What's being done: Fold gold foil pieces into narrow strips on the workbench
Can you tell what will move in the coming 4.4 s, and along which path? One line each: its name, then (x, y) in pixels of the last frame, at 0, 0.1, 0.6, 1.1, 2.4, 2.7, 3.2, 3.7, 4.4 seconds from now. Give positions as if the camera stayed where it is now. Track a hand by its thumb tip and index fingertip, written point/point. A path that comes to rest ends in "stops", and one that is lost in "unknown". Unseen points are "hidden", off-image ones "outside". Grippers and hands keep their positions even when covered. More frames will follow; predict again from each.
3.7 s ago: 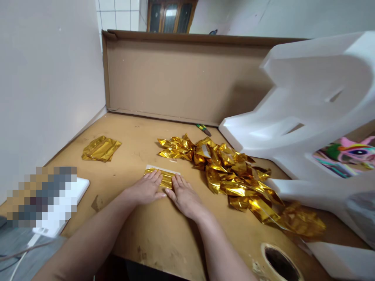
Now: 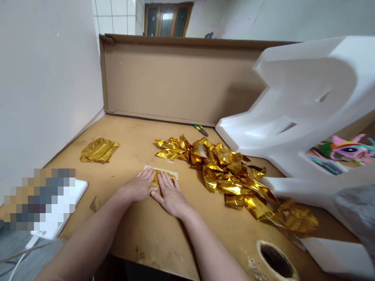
left hand: (156, 187)/(154, 173) (157, 186)/(154, 173) (170, 197)/(167, 178) (158, 185)/(154, 173) (156, 181)/(153, 171) (150, 177)/(153, 172) (149, 178)/(153, 167) (148, 178)/(153, 166) (145, 177)/(151, 178)
right hand: (150, 190)/(158, 174) (154, 190)/(163, 174) (161, 194)/(165, 175) (155, 187)/(164, 173) (157, 190)/(164, 174) (167, 182)/(167, 173) (173, 182)/(169, 172) (174, 184)/(169, 170) (172, 185)/(166, 182)

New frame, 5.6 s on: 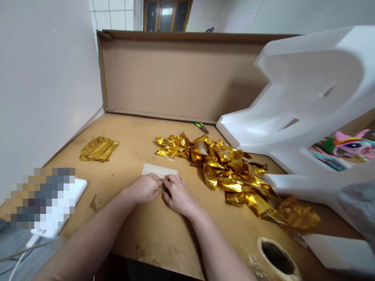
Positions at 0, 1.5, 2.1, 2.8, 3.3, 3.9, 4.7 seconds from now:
left hand: (157, 191)/(164, 186) (154, 180)/(149, 185) (147, 177)/(145, 181) (154, 181)/(156, 187) (156, 184)/(158, 185) (154, 177)/(155, 179) (153, 175)/(152, 175)
right hand: (164, 191)/(160, 186) (170, 189)/(167, 185) (174, 188)/(171, 185) (174, 186)/(173, 189) (154, 188)/(151, 177) (162, 179)/(156, 173) (162, 178)/(159, 174)

